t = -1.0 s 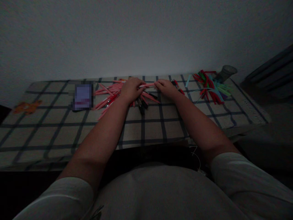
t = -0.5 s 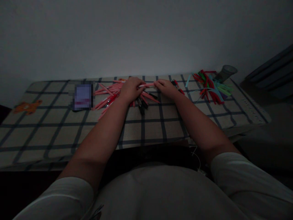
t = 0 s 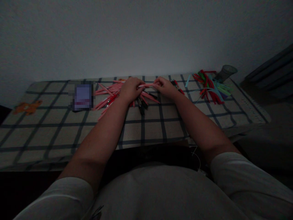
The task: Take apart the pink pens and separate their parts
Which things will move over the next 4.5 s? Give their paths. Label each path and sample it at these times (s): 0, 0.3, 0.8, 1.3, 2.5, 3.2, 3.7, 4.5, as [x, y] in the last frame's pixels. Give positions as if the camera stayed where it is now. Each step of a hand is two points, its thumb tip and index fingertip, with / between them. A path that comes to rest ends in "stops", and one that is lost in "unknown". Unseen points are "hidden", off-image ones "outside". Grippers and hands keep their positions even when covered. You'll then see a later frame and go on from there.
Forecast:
pink pen barrel: [152, 85] [152, 85] [152, 85] [153, 83] [157, 77] [158, 76] [159, 76] [158, 83]
right hand: [151, 85]/[154, 85] [151, 84]/[156, 88] [151, 85]/[154, 89] [152, 83]/[155, 84] [157, 71]/[157, 77] [158, 71]/[160, 77] [160, 69]/[161, 75] [159, 87]/[157, 84]

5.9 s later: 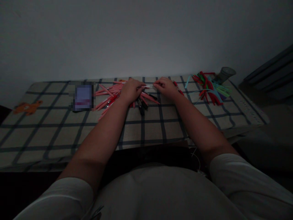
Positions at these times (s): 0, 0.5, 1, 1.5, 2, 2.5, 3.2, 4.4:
white pen refill: [148, 86] [148, 84] [147, 83] [147, 83] [147, 84] [150, 87] [150, 88] [151, 92]
left hand: [144, 88]/[146, 86] [142, 86]/[145, 84] [142, 86]/[143, 84] [142, 86]/[143, 84] [142, 86]/[144, 84] [144, 89]/[147, 87] [144, 89]/[147, 87] [140, 85]/[142, 81]
right hand: [154, 85]/[153, 86] [156, 85]/[155, 86] [161, 86]/[162, 88] [163, 87]/[163, 88] [163, 86]/[163, 87] [153, 85]/[153, 86] [155, 88]/[154, 89] [157, 93]/[156, 94]

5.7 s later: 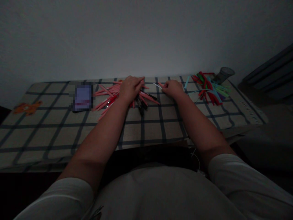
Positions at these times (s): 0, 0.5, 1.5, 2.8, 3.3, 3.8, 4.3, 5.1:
white pen refill: [157, 86] [157, 85] [157, 85] [157, 85] [157, 86] [157, 86] [153, 80] [150, 87]
left hand: [142, 83]/[144, 78] [142, 85]/[144, 82] [140, 84]/[143, 81] [140, 84]/[142, 82] [140, 84]/[142, 82] [141, 84]/[142, 82] [141, 83]/[142, 81] [144, 87]/[144, 86]
right hand: [164, 89]/[164, 90] [161, 84]/[162, 87] [160, 88]/[161, 89] [161, 85]/[162, 89] [163, 88]/[162, 89] [163, 89]/[162, 90] [158, 84]/[156, 84] [154, 88]/[153, 89]

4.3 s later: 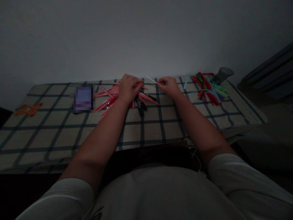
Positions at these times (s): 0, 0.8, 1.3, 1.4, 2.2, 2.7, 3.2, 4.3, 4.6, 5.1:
pink pen barrel: [162, 83] [159, 86] [155, 88] [155, 88] [158, 85] [158, 86] [162, 83] [162, 85] stops
pink pen front section: [140, 83] [143, 87] [146, 91] [146, 91] [143, 87] [143, 89] [141, 86] stops
white pen refill: [153, 81] [149, 88] [151, 91] [151, 91] [149, 87] [149, 87] [146, 84] stops
left hand: [140, 84]/[142, 82] [143, 88]/[144, 87] [148, 92]/[149, 90] [148, 92]/[148, 90] [144, 89]/[146, 87] [144, 89]/[146, 87] [142, 87]/[144, 85] stops
right hand: [157, 84]/[156, 85] [154, 89]/[153, 89] [146, 91]/[149, 91] [147, 91]/[149, 89] [149, 86]/[152, 89] [149, 88]/[151, 89] [162, 84]/[159, 82] [162, 88]/[162, 89] [160, 86]/[161, 89] [160, 88]/[157, 88]

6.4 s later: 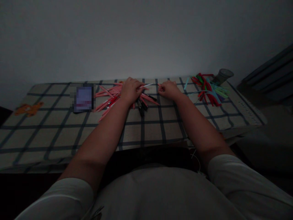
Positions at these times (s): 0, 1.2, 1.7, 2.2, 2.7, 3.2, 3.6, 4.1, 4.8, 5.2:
pink pen barrel: [161, 88] [160, 82] [160, 83] [159, 86] [159, 85] [160, 84] [162, 84] [161, 88] [159, 83] [164, 78]
right hand: [160, 91]/[159, 92] [153, 83]/[156, 83] [153, 84]/[155, 84] [151, 88]/[153, 87] [151, 89]/[152, 86] [152, 87]/[153, 85] [161, 84]/[160, 83] [161, 89]/[161, 88] [158, 84]/[160, 86] [157, 77]/[162, 80]

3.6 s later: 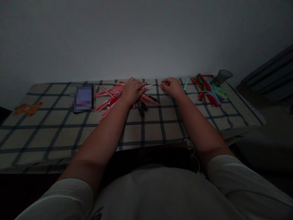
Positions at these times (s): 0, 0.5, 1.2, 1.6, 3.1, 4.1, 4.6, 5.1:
pink pen barrel: [162, 84] [161, 88] [159, 84] [164, 79] [160, 82] [155, 86] [154, 88] [154, 88]
right hand: [161, 85]/[160, 83] [161, 89]/[161, 89] [158, 84]/[160, 86] [157, 77]/[162, 80] [152, 83]/[159, 83] [150, 89]/[154, 86] [149, 91]/[153, 87] [150, 92]/[153, 89]

